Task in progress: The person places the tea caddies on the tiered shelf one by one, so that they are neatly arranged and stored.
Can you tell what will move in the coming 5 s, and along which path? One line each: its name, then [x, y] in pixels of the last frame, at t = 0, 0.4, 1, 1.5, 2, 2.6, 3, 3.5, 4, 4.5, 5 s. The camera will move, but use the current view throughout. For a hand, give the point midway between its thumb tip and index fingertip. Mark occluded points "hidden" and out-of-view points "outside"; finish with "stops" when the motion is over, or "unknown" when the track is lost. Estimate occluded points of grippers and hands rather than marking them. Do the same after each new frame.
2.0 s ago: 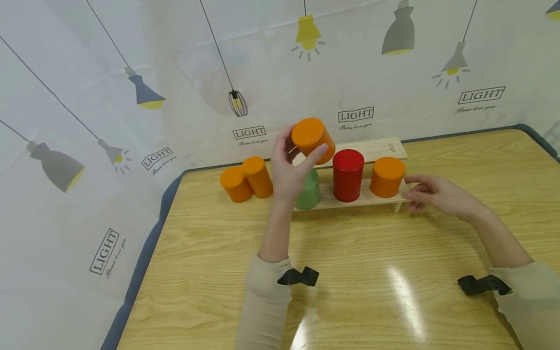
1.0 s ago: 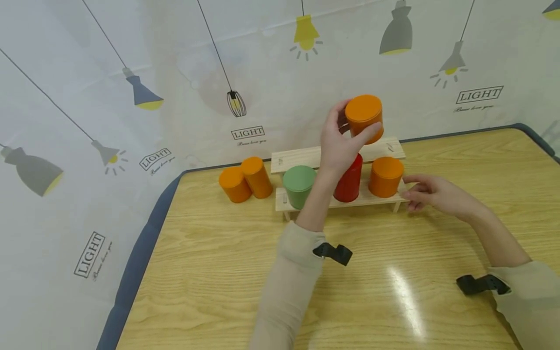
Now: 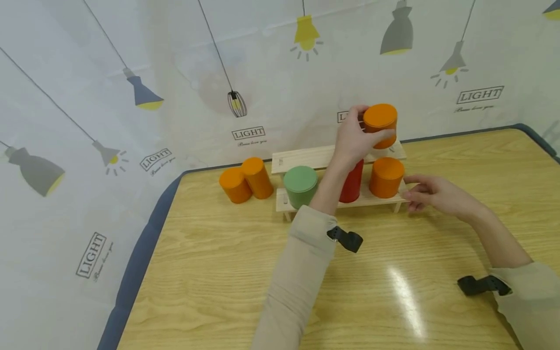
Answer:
left hand: [378, 124] [379, 125] [378, 132] [377, 133] [376, 127] [375, 110] [369, 109] [354, 124] [325, 140] [303, 153] [274, 160]

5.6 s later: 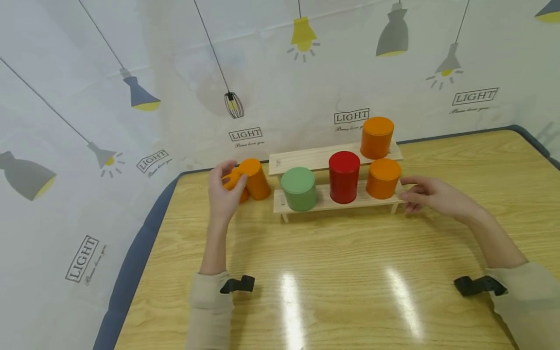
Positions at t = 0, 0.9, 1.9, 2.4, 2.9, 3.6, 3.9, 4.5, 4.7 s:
wide orange tea caddy: [234, 185] [232, 185] [229, 188] [217, 179] [212, 170] [231, 160] [246, 157] [274, 147] [284, 146]
left hand: [243, 169] [231, 178] [231, 183] [220, 174] [216, 165] [235, 157] [247, 153] [274, 144] [283, 144]

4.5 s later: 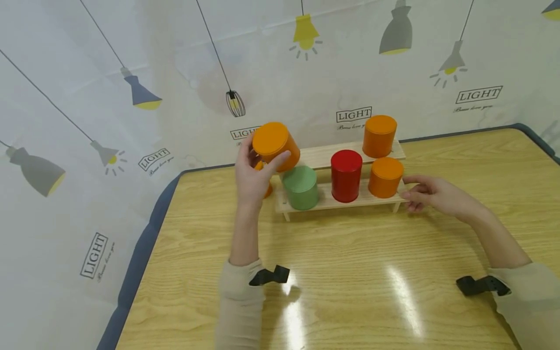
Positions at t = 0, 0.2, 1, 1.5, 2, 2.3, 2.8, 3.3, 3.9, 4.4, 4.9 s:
wide orange tea caddy: [276, 147] [286, 146] [305, 143] [317, 138] [328, 136] [333, 136] [336, 137] stops
left hand: [276, 143] [285, 143] [304, 140] [318, 133] [327, 129] [332, 129] [337, 133] [338, 133] [325, 129] [310, 141] [294, 152]

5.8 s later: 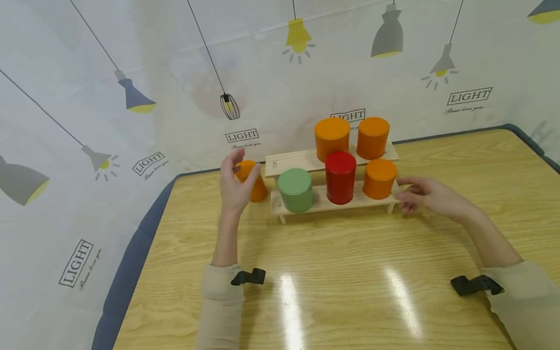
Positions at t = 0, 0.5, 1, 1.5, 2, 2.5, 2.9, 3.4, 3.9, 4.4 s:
tall slim orange tea caddy: [252, 181] [252, 181] [251, 180] [251, 180] [247, 171] [241, 161] [244, 157] [259, 154] [263, 151] [274, 145]
left hand: [254, 158] [248, 166] [252, 172] [252, 174] [249, 166] [242, 156] [245, 151] [258, 149] [264, 144] [275, 139]

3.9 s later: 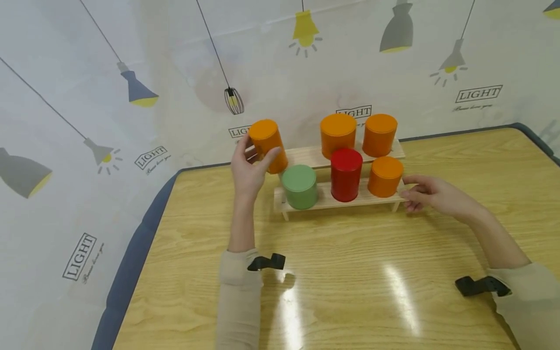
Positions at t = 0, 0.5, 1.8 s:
tall slim orange tea caddy: [269, 147] [280, 141] hidden
left hand: [269, 140] [280, 135] unknown

